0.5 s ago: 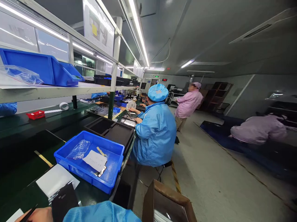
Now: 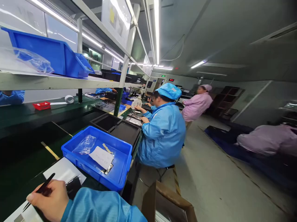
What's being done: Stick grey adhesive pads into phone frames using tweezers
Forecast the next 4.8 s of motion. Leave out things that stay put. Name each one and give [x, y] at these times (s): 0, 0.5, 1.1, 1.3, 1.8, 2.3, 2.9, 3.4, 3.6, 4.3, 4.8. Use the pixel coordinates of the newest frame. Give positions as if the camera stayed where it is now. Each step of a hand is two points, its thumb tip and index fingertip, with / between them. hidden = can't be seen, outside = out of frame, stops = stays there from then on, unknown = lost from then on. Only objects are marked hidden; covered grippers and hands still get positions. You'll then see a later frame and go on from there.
black tweezers: [41, 189] [52, 179] [51, 191] [54, 192] [53, 193] [54, 192] [47, 198] outside outside outside outside
right hand: [21, 207]/[32, 195] [34, 192]/[40, 187] [38, 206]/[41, 201] [42, 207]/[45, 203] [41, 206]/[43, 202] [41, 207]/[44, 202] [32, 215]/[36, 208] outside outside outside outside

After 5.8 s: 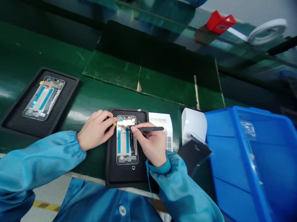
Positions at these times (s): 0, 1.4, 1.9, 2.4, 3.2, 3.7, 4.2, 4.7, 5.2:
left hand: [114, 125]/[118, 121] [114, 125]/[118, 121] [114, 125]/[118, 121] [114, 126]/[118, 121] [118, 134]/[121, 130] [118, 135]/[122, 130] [119, 144]/[125, 133] [120, 147]/[126, 129] [117, 138]/[120, 130]

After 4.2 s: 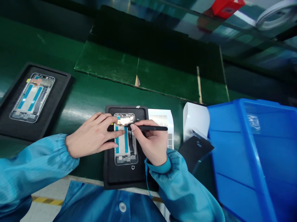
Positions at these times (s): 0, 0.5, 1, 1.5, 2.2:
black tweezers: [149, 128] [150, 128] [149, 128] [179, 133] [187, 129]
black tray with phone frame and white mark: [126, 147] [126, 147] [126, 147] [123, 144] [30, 101]
left hand: [117, 144]/[123, 132] [117, 147]/[124, 128] [114, 138]/[117, 129] [105, 129]/[100, 132] [0, 80]/[1, 86]
right hand: [134, 125]/[135, 124] [134, 125]/[135, 124] [134, 125]/[136, 124] [164, 130]/[165, 129] [176, 128]/[170, 124]

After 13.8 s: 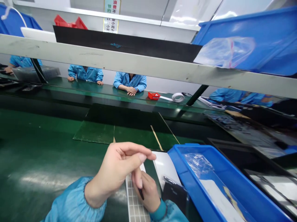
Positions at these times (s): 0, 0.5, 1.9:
black tweezers: [141, 192] [136, 181] [136, 181]
left hand: [145, 153]/[150, 154] [131, 137]/[132, 134] [118, 133]/[128, 134]

